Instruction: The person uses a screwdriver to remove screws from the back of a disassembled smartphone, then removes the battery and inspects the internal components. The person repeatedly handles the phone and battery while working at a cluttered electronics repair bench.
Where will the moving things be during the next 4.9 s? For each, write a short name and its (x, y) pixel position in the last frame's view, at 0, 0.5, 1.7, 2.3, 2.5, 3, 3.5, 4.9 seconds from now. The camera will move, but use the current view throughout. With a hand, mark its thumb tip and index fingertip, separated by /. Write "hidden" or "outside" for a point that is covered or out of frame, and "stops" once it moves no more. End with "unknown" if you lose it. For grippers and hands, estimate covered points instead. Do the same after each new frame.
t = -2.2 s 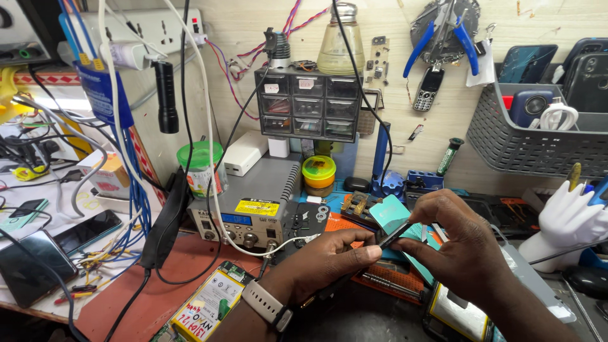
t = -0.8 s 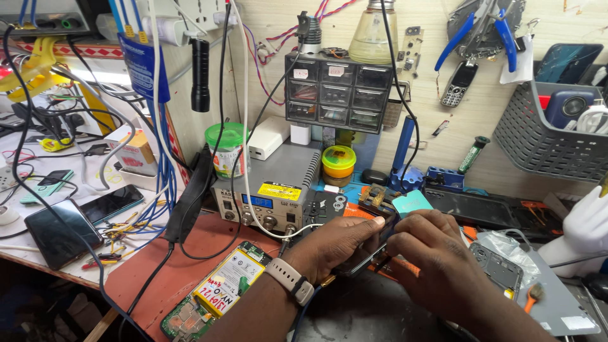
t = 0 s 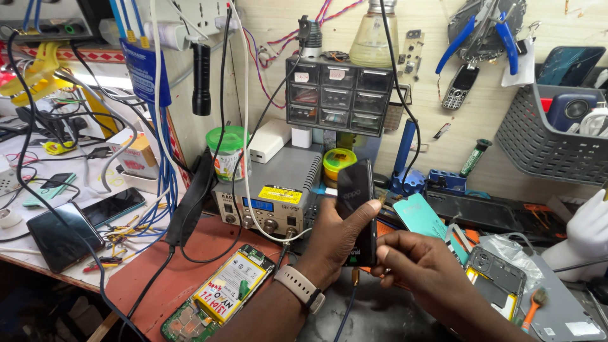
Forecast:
black Oppo smartphone without back cover: (357, 211) (357, 207) (355, 212) (348, 205) (345, 202) (354, 199) (359, 203) (364, 210)
dark charging cable with gold plug: (352, 293) (358, 290) (358, 307) (368, 276) (353, 304) (344, 318) stops
left hand: (376, 203)/(356, 201) (384, 209)/(344, 196) (382, 209)/(344, 199) (361, 189)/(348, 196) (356, 185)/(355, 196) (369, 193)/(359, 195) (378, 198)/(373, 197) (361, 194)/(377, 202)
right hand: (381, 253)/(368, 256) (388, 239)/(372, 256) (379, 246)/(372, 258) (358, 269)/(366, 293) (352, 309)/(371, 330) (385, 248)/(374, 240) (396, 243)/(387, 237) (394, 244)/(397, 228)

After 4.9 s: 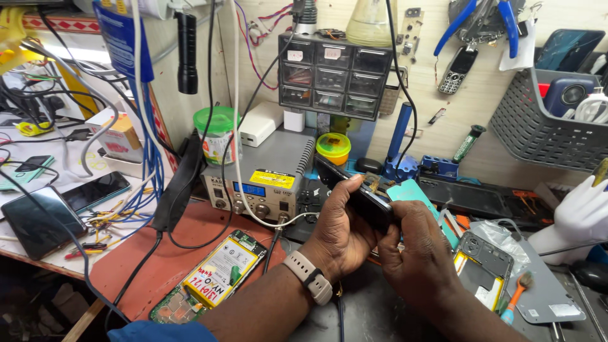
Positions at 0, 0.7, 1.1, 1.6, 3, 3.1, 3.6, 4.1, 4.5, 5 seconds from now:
black Oppo smartphone without back cover: (359, 193) (355, 190) (329, 182) (333, 180) (347, 188) (344, 182) (362, 177) (365, 178) stops
white phone battery: hidden hidden (329, 193) (333, 195) (352, 200) (351, 194) (379, 181) stops
silver precision screwdriver: (381, 259) (381, 259) (381, 259) (389, 242) (382, 240) (372, 260) stops
left hand: (355, 176)/(372, 184) (364, 179)/(373, 187) (308, 154)/(354, 171) (306, 154)/(370, 167) (340, 166)/(371, 172) (334, 165)/(365, 166) (376, 187)/(383, 187) (381, 190)/(390, 193) (383, 192)/(392, 196) (379, 191)/(388, 191)
right hand: (389, 227)/(393, 211) (392, 222)/(390, 205) (381, 244)/(380, 221) (383, 249)/(398, 241) (384, 240)/(400, 229) (382, 233)/(391, 227) (410, 207)/(407, 210) (412, 203)/(410, 213) (412, 204)/(412, 212) (416, 200)/(415, 208)

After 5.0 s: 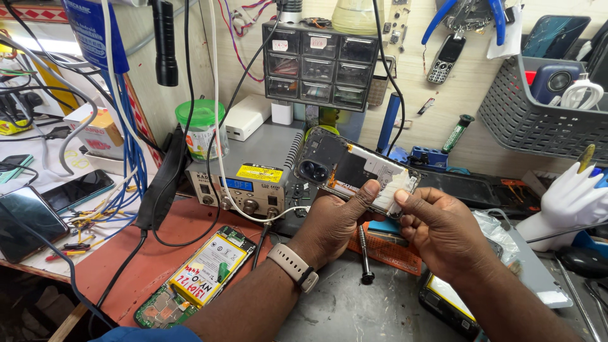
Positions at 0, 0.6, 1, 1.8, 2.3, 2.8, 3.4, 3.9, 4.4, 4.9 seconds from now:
black Oppo smartphone without back cover: (356, 173) (327, 170) (324, 172) (319, 168) (330, 169) (327, 171) (319, 173) (347, 185) (360, 186) (366, 192)
white phone battery: (373, 175) (338, 179) (331, 182) (327, 180) (336, 185) (332, 183) (325, 185) (350, 198) (362, 196) (366, 202)
silver precision screwdriver: (363, 254) (364, 239) (403, 200) (409, 206) (390, 211) (396, 220) (378, 229) (370, 241) stops
left hand: (371, 183)/(380, 182) (332, 166)/(350, 159) (302, 145)/(341, 149) (292, 145)/(339, 147) (306, 148)/(349, 149) (289, 147)/(350, 151) (276, 146)/(344, 154) (316, 154)/(370, 180) (333, 164)/(379, 195) (339, 166)/(383, 197)
right hand: (407, 191)/(407, 199) (358, 260)/(376, 248) (406, 210)/(406, 198) (414, 203)/(418, 200) (388, 215)/(390, 207) (395, 225)/(397, 215) (382, 241)/(380, 222) (350, 245)/(358, 225) (352, 246)/(350, 225) (354, 248)/(353, 227)

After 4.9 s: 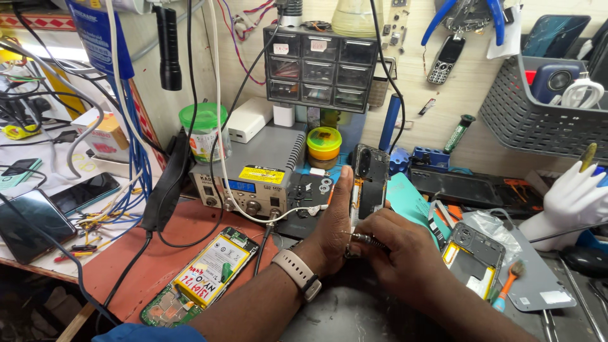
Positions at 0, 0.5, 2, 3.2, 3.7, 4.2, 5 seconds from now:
black Oppo smartphone without back cover: (369, 193) (359, 194) (326, 171) (334, 177) (329, 177) (324, 176) (356, 183)
white phone battery: (369, 202) (350, 204) (334, 184) (340, 185) (337, 190) (331, 188) (372, 209)
silver precision screwdriver: (371, 241) (367, 243) (407, 214) (384, 211) (383, 215) (432, 193) (403, 237)
left hand: (341, 167)/(385, 198) (328, 163)/(374, 186) (287, 147)/(345, 155) (295, 150)/(359, 161) (312, 151)/(358, 167) (315, 153)/(349, 166) (349, 167)/(383, 185)
right hand: (357, 248)/(356, 227) (360, 248)/(355, 222) (396, 219)/(399, 210) (399, 207)/(391, 214) (397, 211)/(387, 217) (438, 190)/(430, 189) (378, 220)/(379, 232)

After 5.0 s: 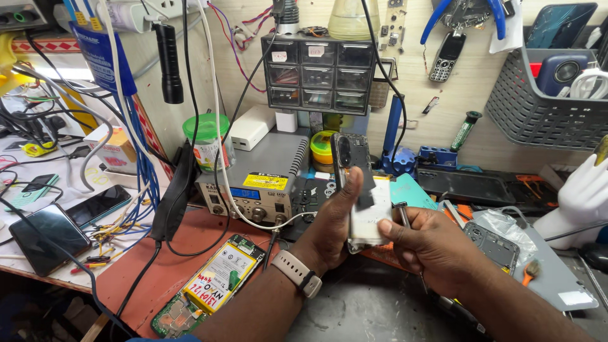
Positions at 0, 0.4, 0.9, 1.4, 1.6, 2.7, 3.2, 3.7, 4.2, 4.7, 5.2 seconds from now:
black Oppo smartphone without back cover: (359, 185) (340, 187) (343, 181) (337, 182) (334, 181) (362, 192) (347, 186) (340, 180) (353, 185) (352, 185) (347, 186)
white phone battery: (371, 211) (382, 203) (409, 179) (402, 205) (395, 214) hidden (389, 229) stops
silver precision screwdriver: (410, 237) (420, 227) (448, 210) (442, 214) (432, 213) (368, 246) (376, 252) (448, 216) (381, 242) (378, 248) (375, 251)
left hand: (351, 170)/(387, 186) (307, 155)/(367, 168) (310, 151)/(366, 164) (308, 153)/(359, 163) (303, 154)/(355, 164) (341, 164)/(385, 184) (311, 158)/(367, 170) (307, 156)/(358, 159) (324, 163)/(374, 168) (323, 163)/(373, 170) (316, 160)/(370, 169)
right hand: (384, 221)/(386, 234) (405, 204)/(401, 214) (428, 189)/(423, 199) (420, 205)/(416, 200) (413, 210)/(413, 204) (374, 258)/(367, 240) (369, 258)/(362, 243) (433, 200)/(422, 208) (377, 241)/(367, 226) (378, 249)/(371, 233) (375, 248)/(365, 237)

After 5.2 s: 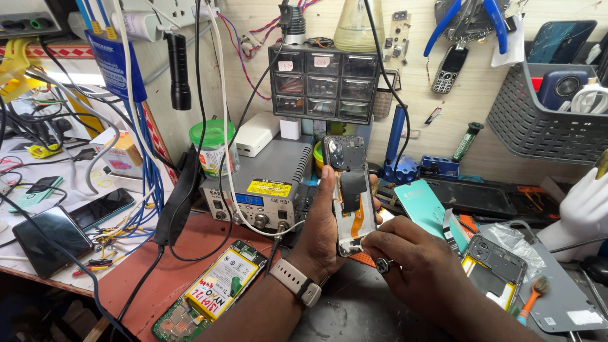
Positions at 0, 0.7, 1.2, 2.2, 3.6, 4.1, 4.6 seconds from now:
black Oppo smartphone without back cover: (350, 195) (340, 187) (342, 186) (330, 183) (337, 186) (352, 190) (365, 185)
silver precision screwdriver: (377, 260) (424, 223) (418, 222) (381, 229) (426, 217) (371, 251) (365, 258)
left hand: (320, 168)/(373, 178) (302, 163)/(363, 167) (309, 166)/(366, 167) (295, 165)/(353, 161) (310, 163)/(359, 167) (334, 176)/(369, 181) (355, 184)/(379, 188)
right hand: (377, 257)/(367, 246) (415, 224)/(425, 208) (415, 233)/(425, 216) (395, 246)/(400, 233) (434, 226)/(435, 221) (372, 267)/(370, 224) (371, 272)/(367, 222)

